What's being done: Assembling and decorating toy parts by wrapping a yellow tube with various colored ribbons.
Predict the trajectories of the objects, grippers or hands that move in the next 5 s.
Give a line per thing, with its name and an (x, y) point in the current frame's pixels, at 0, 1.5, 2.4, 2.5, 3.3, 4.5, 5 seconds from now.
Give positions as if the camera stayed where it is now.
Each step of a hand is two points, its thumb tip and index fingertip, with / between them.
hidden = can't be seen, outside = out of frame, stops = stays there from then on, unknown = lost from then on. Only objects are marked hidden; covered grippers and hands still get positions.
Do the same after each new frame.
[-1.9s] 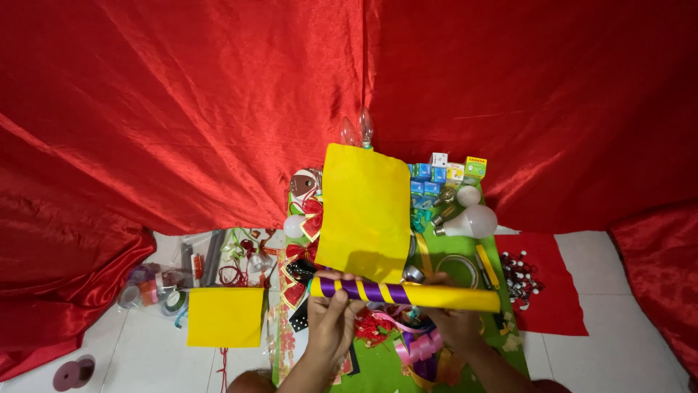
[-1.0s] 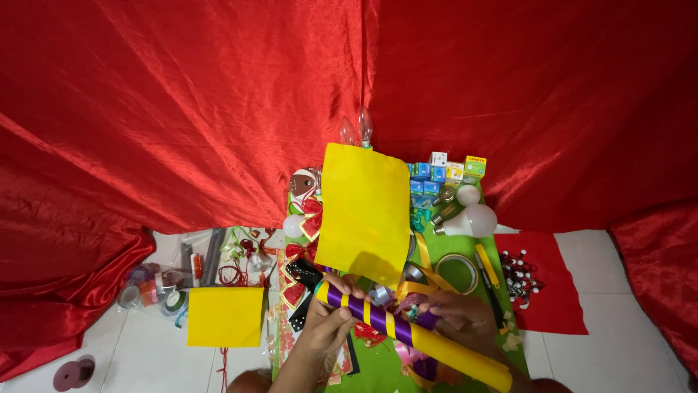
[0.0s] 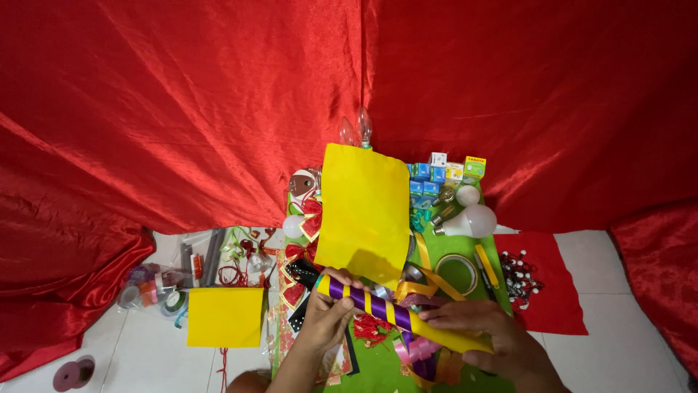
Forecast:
yellow tube wrapped with purple ribbon: (406, 318) outside outside outside outside outside outside
left hand: (352, 302)/(346, 283) (334, 376)/(329, 351) outside outside outside outside outside
right hand: (456, 362)/(428, 327) outside outside outside outside outside outside

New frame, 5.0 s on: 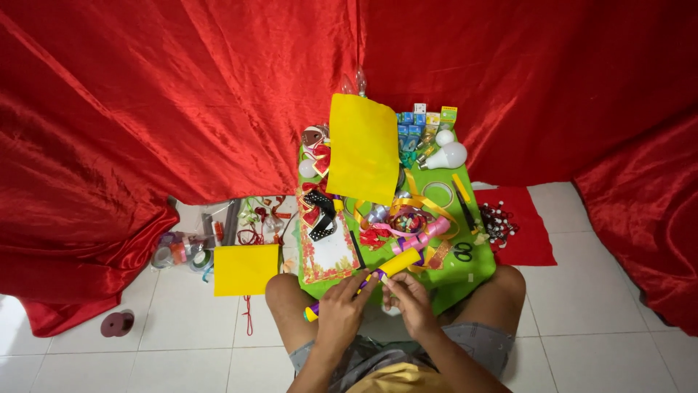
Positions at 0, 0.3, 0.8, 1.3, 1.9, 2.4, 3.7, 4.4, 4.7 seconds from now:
yellow tube wrapped with purple ribbon: (364, 284) (366, 284) (362, 282) (364, 284) (373, 290) (366, 278) (354, 251) stops
small piece of tape: (384, 278) (384, 277) (392, 280) (400, 284) (398, 286) (401, 284) (418, 281) (409, 281) (407, 282)
left hand: (364, 298)/(376, 273) (365, 298)/(377, 272) (361, 296)/(372, 271) (370, 295)/(369, 267) (371, 294)/(375, 270) (375, 286)/(368, 262) (390, 280)/(392, 267) (399, 285)/(395, 278) (400, 285)/(396, 280)
right hand: (391, 284)/(388, 283) (390, 283)/(386, 282) (397, 288)/(397, 285) (403, 286)/(407, 284) (408, 295)/(404, 288) (411, 287)/(409, 285) (428, 289)/(421, 282) (425, 286)/(431, 271) (415, 289)/(419, 274)

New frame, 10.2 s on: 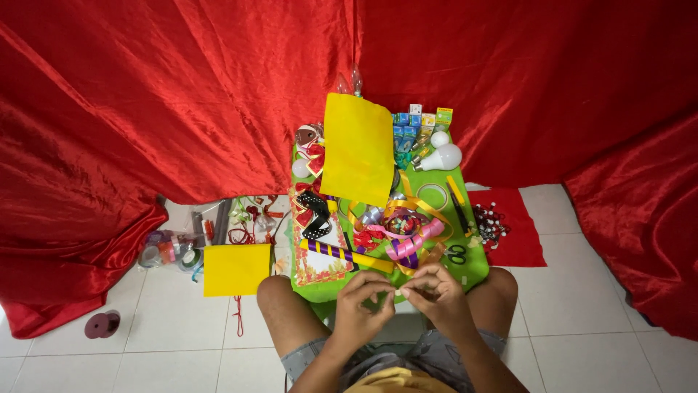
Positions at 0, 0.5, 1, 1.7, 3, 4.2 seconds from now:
yellow tube wrapped with purple ribbon: (347, 254) (347, 254) (347, 254) (358, 250) (376, 278) (376, 279)
small piece of tape: (398, 291) (393, 289) (404, 310) (442, 297) hidden hidden
left hand: (392, 298)/(394, 289) (387, 295)/(388, 291) (398, 313)/(399, 311) (355, 258)/(361, 248) (367, 277)/(372, 263) (373, 281)/(372, 269)
right hand: (407, 294)/(414, 278) (409, 299)/(402, 286) (413, 311)/(407, 313) (450, 300)/(444, 298) (404, 323)/(404, 326) (388, 334)/(393, 327)

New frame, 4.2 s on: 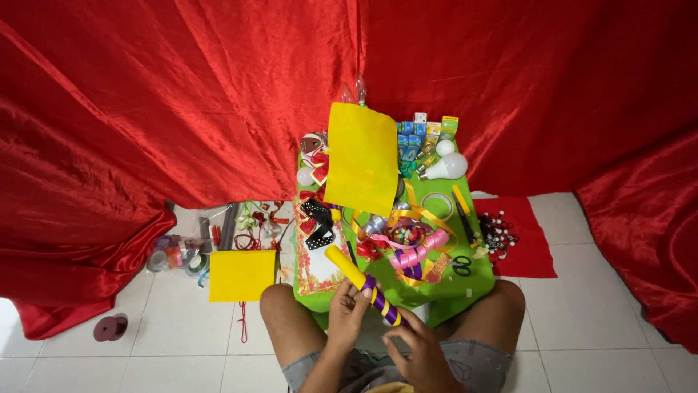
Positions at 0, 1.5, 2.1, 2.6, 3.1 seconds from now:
yellow tube wrapped with purple ribbon: (371, 293) (378, 313) (389, 316) stops
left hand: (370, 293)/(370, 280) (374, 304)/(371, 290) (387, 314)/(383, 297) (386, 314)/(382, 296) (383, 311)/(379, 291)
right hand: (384, 347)/(389, 340) (405, 323)/(408, 316) (394, 306)/(398, 301) (388, 311)/(390, 301) (390, 320)/(385, 300)

